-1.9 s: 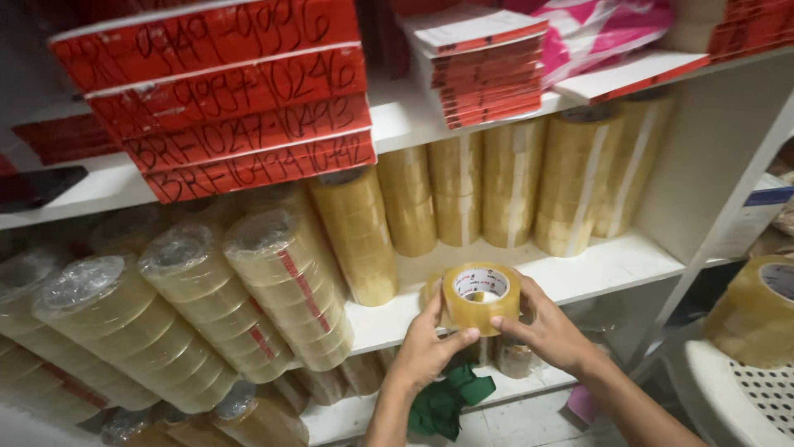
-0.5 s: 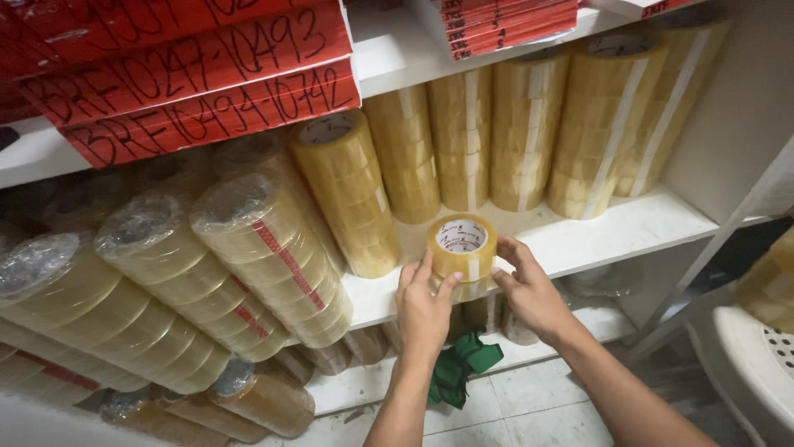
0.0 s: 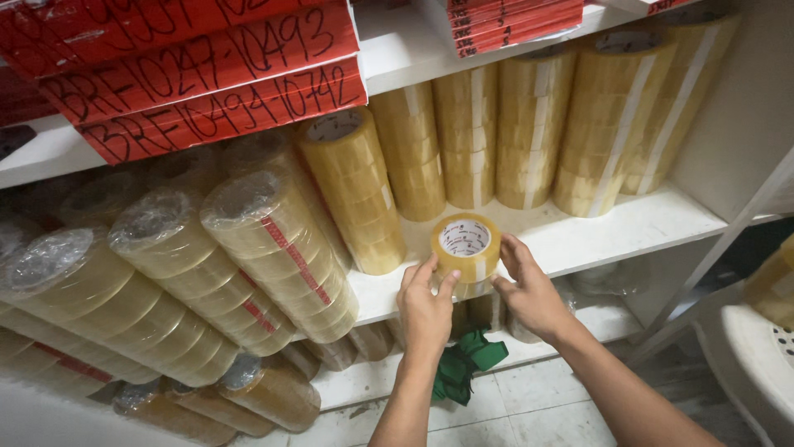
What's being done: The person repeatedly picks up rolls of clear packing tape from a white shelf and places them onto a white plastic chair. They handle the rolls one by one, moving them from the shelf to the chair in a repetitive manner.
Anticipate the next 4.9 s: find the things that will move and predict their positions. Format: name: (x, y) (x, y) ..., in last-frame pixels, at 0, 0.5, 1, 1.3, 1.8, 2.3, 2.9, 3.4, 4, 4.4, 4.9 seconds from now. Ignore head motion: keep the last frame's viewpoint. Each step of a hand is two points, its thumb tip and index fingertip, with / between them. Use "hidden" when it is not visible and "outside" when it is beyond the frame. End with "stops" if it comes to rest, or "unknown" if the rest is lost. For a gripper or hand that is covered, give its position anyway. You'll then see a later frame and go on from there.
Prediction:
clear packing tape roll: (470, 286) (468, 283) (460, 285) (458, 287) (454, 289) (455, 289) (456, 288) (461, 287) (471, 287) stops
left hand: (456, 273)/(435, 253) (453, 274)/(436, 257) (444, 276)/(422, 253) (447, 275)/(422, 254) (446, 272)/(421, 254) (449, 274)/(426, 255) (433, 261)/(415, 254) (440, 264)/(421, 252) (466, 289)/(434, 254) (467, 290)/(432, 252) (464, 284)/(432, 250)
right hand: (491, 281)/(500, 233) (488, 273)/(497, 229) (481, 276)/(491, 238) (477, 273)/(490, 238) (474, 274)/(489, 238) (474, 276)/(489, 237) (483, 283)/(490, 244) (490, 280)/(499, 244) (498, 277)/(503, 236) (492, 283)/(503, 235) (487, 277)/(503, 236)

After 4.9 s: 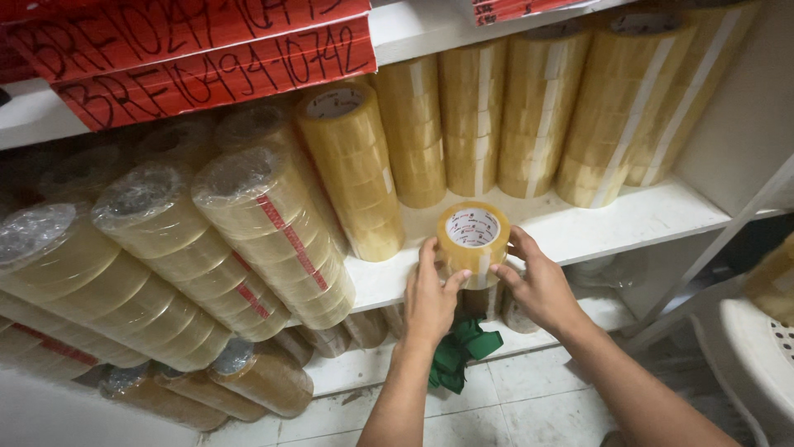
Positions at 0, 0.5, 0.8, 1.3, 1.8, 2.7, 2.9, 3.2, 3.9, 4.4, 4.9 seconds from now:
clear packing tape roll: hidden hidden hidden hidden outside outside outside outside outside (637, 231) (507, 261)
left hand: (466, 271)/(435, 236) (465, 277)/(435, 238) (466, 274)/(435, 237) (465, 275)/(435, 236) (516, 246)/(487, 219) outside/(790, 217) outside outside (712, 254)/(706, 207) (565, 253)/(544, 207) (507, 296)/(485, 211)
right hand: (491, 265)/(508, 223) (490, 264)/(508, 222) (489, 272)/(509, 221) (494, 272)/(515, 226) (610, 262)/(630, 210) outside outside outside (740, 262)/outside (604, 271)/(645, 196) (545, 272)/(538, 227)

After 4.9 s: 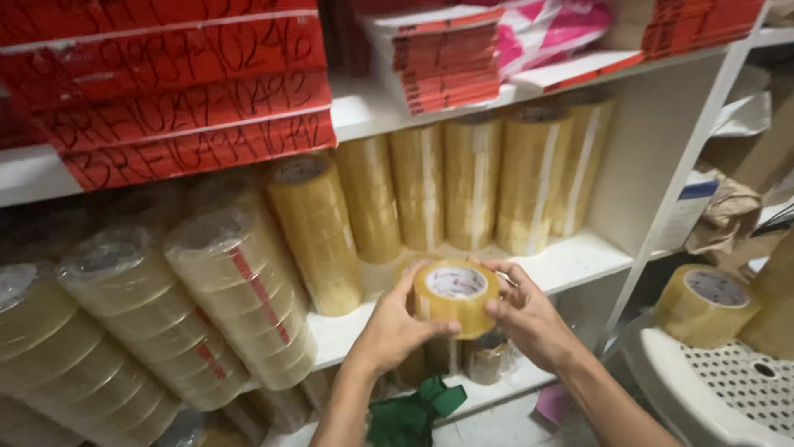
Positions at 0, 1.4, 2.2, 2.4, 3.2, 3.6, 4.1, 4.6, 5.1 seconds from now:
clear packing tape roll: (457, 296) (423, 266) stops
left hand: (460, 329)/(437, 259) (426, 298)/(387, 259) (427, 299)/(388, 263) (429, 300)/(389, 261) (422, 303)/(387, 261) (422, 303)/(387, 263) (423, 284)/(418, 260) (606, 329)/(620, 325) (695, 327)/(674, 283)
right hand: (490, 306)/(482, 270) (454, 277)/(458, 249) (455, 280)/(460, 250) (455, 280)/(460, 249) (453, 285)/(461, 252) (448, 291)/(462, 253) (479, 323)/(489, 270) (665, 315)/(695, 277) (733, 344)/(765, 316)

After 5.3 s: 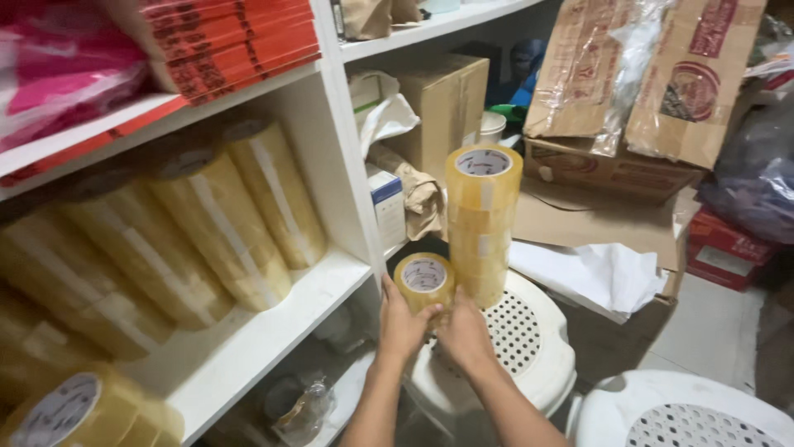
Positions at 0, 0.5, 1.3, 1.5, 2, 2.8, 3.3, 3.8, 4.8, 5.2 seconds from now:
clear packing tape roll: (424, 281) (423, 284) (352, 277) (327, 286) (190, 334) (28, 395) (40, 394) (35, 398) (31, 403) (27, 406)
left hand: (440, 306)/(384, 273) (437, 312)/(390, 280) (333, 331)/(309, 281) (298, 347)/(280, 303) (161, 422)/(96, 373) outside outside stops
right hand: (440, 323)/(456, 286) (435, 313)/(446, 300) (335, 333)/(388, 259) (324, 338)/(371, 261) (182, 411)/(245, 305) (33, 442)/(78, 346) (84, 420)/(107, 356) (96, 410)/(98, 355) (96, 429)/(94, 367) outside/(85, 374)

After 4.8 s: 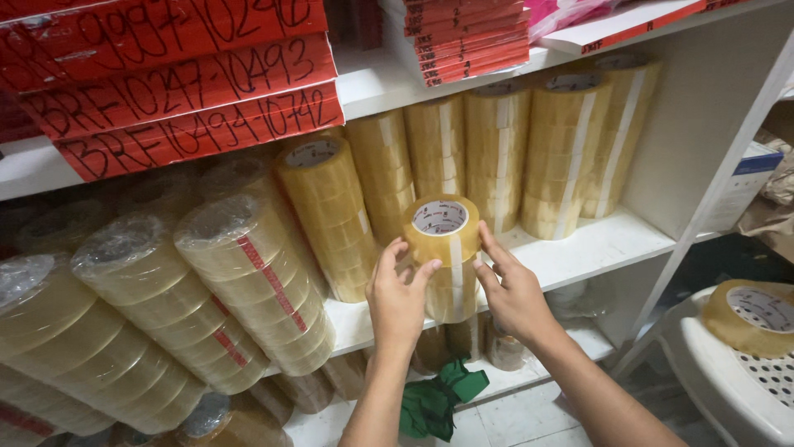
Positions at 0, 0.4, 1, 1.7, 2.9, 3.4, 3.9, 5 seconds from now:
clear packing tape roll: (753, 317) (753, 317) (753, 317) (753, 317) (753, 317) (753, 317) (729, 300) (681, 285)
left hand: (440, 260)/(407, 244) (437, 262)/(402, 243) (439, 261)/(401, 241) (437, 264)/(402, 243) (435, 265)/(401, 246) (502, 313)/(481, 335) (625, 344)/(601, 358) (713, 317)/(646, 267)
right hand: (480, 263)/(482, 221) (474, 272)/(480, 223) (473, 269)/(483, 233) (471, 270)/(482, 232) (466, 278)/(480, 232) (558, 295)/(562, 253) (738, 307)/(737, 283) (734, 317)/(731, 271)

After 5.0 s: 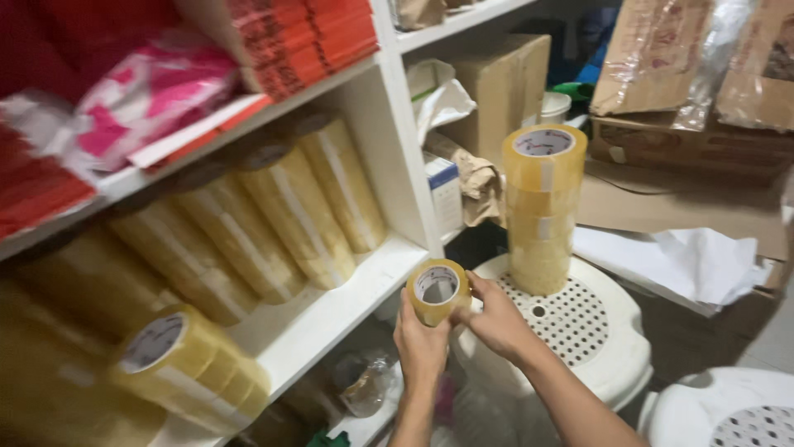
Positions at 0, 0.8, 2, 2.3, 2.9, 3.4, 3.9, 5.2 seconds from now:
clear packing tape roll: (438, 291) (324, 331) (21, 392) (53, 361) (71, 354) (73, 354) (68, 357) (59, 362)
left hand: (456, 314)/(403, 288) (341, 363)/(277, 316) (84, 402)/(56, 371) (123, 378)/(59, 355) (133, 376)/(72, 354) (138, 377)/(80, 357) (134, 377)/(83, 356) (121, 382)/(78, 361)
right hand: (455, 315)/(451, 272) (357, 353)/(370, 264) (144, 360)/(166, 296) (165, 337)/(186, 284) (163, 341)/(178, 290) (161, 343)/(169, 303) (152, 349)/(159, 306) (158, 345)/(174, 306)

